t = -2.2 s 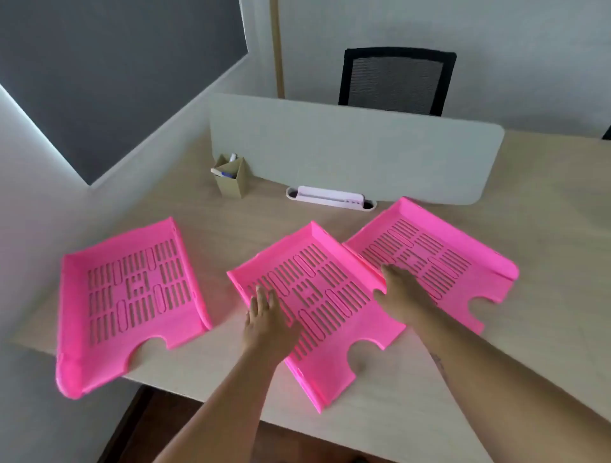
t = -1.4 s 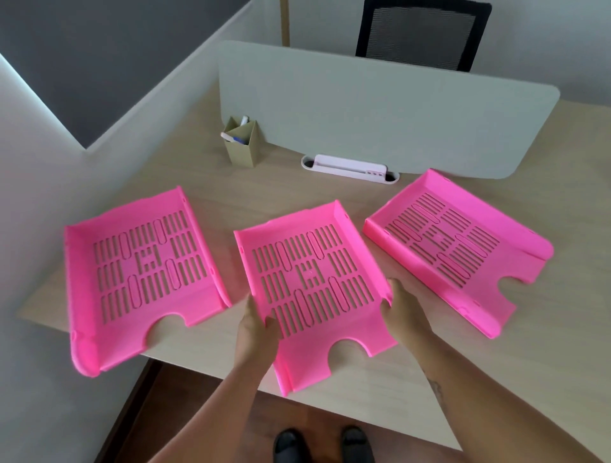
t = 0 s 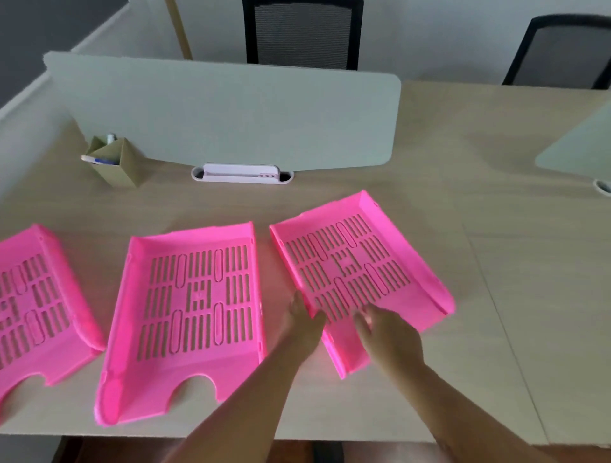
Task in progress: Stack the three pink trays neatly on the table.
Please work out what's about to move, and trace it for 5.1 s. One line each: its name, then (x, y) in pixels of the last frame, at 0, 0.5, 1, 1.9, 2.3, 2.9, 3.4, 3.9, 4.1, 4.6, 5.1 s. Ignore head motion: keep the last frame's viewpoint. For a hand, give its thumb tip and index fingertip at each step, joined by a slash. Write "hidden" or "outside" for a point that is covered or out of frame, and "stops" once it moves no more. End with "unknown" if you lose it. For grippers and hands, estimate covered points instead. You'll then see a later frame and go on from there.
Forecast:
pink plastic paper tray: (353, 270) (393, 276) (251, 282) (284, 279) (303, 267) stops
pink plastic paper tray: (24, 310) (24, 310) (24, 310) (24, 310) (24, 310) (24, 310) (35, 307) (147, 207) (230, 215) (284, 248) (286, 245)
left hand: (318, 318)/(310, 297) (343, 297)/(342, 277) (170, 304)/(178, 288) (215, 277)/(229, 298) (241, 264)/(255, 278) (52, 277)/(56, 280) outside (100, 231)/(102, 240) (179, 220)/(188, 230) (222, 248)/(228, 264) (228, 243)/(242, 253)
right hand: (357, 310)/(362, 322) (477, 296)/(468, 289) (321, 292)/(316, 297) (345, 297)/(333, 306) (366, 287)/(345, 300) (162, 249)/(173, 231) (140, 296)/(133, 292) (242, 225)/(235, 220) (318, 250)/(311, 246) (366, 298)/(362, 293) (369, 288)/(362, 290)

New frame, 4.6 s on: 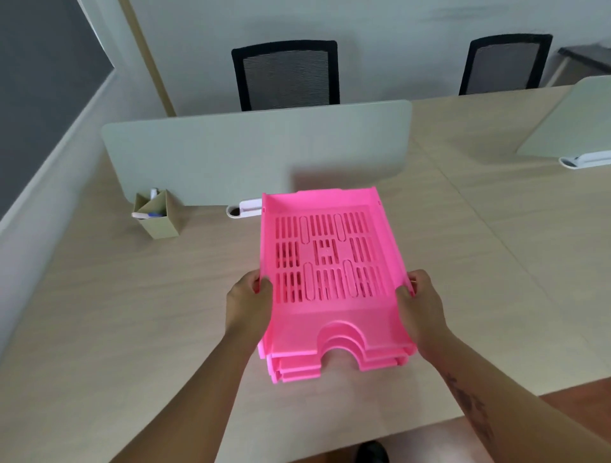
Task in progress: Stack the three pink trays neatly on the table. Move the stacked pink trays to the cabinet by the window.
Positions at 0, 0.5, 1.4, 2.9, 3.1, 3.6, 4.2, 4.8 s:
left hand: (260, 281)/(270, 294) (264, 275)/(281, 280) (281, 327)/(282, 320) unknown
right hand: (404, 289)/(399, 285) (403, 280)/(395, 283) (392, 311)/(387, 298) unknown

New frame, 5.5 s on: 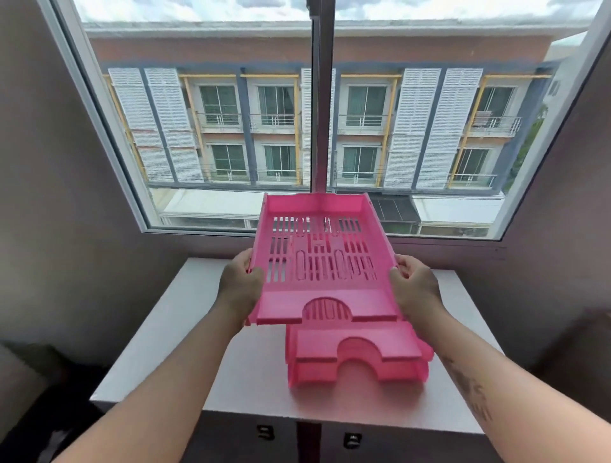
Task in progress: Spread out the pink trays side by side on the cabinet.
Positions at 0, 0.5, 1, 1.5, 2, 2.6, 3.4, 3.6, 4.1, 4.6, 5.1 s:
pink plastic paper tray: (348, 329) (348, 329) (348, 329) (348, 329) (348, 329) (348, 329) (335, 310) (331, 311) (323, 306) stops
pink plastic paper tray: (348, 301) (348, 301) (348, 301) (348, 301) (348, 301) (383, 287) (457, 311) (432, 308) (430, 314) (424, 310) (424, 310)
pink plastic paper tray: (321, 254) (210, 267) (207, 307) stops
left hand: (258, 268)/(273, 255) (133, 281)/(141, 269) (135, 333)/(143, 317) (148, 307)/(139, 296) (281, 283)/(266, 269) (326, 294)/(337, 298) (348, 353)/(332, 328) (343, 352)/(327, 327) (331, 352)/(318, 327) (330, 352)/(314, 327) (328, 343)/(315, 320)
right hand: (395, 269)/(382, 265) (271, 283)/(266, 277) (261, 313)/(262, 301) (258, 298)/(267, 280) (384, 280)/(387, 273) (456, 297)/(447, 286) (550, 329)/(538, 313) (522, 332)/(508, 315) (514, 334)/(505, 318) (452, 333)/(455, 310) (396, 351)/(393, 328)

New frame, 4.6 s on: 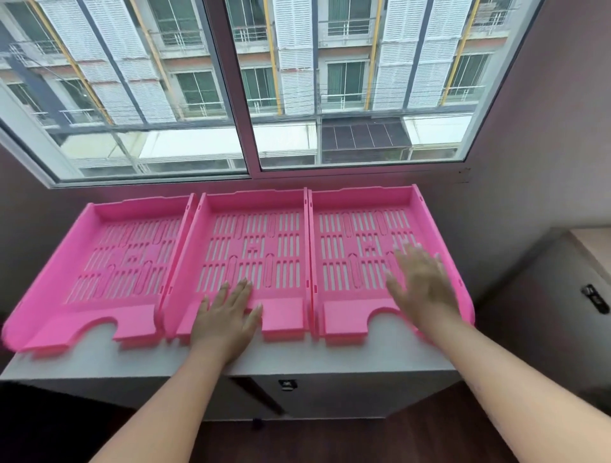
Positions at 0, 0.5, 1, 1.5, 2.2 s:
pink plastic paper tray: (250, 260) (250, 260) (245, 249) (243, 248) (241, 251)
pink plastic paper tray: (124, 267) (124, 267) (112, 261) (124, 254) (119, 256)
left hand: (259, 305)/(247, 278) (258, 294)/(249, 270) (185, 272)/(166, 261) (185, 268)/(186, 268) (180, 283)/(171, 255)
right hand: (388, 273)/(396, 247) (329, 297)/(332, 271) (300, 277)/(317, 242) (304, 274)/(316, 242) (311, 288)/(307, 250)

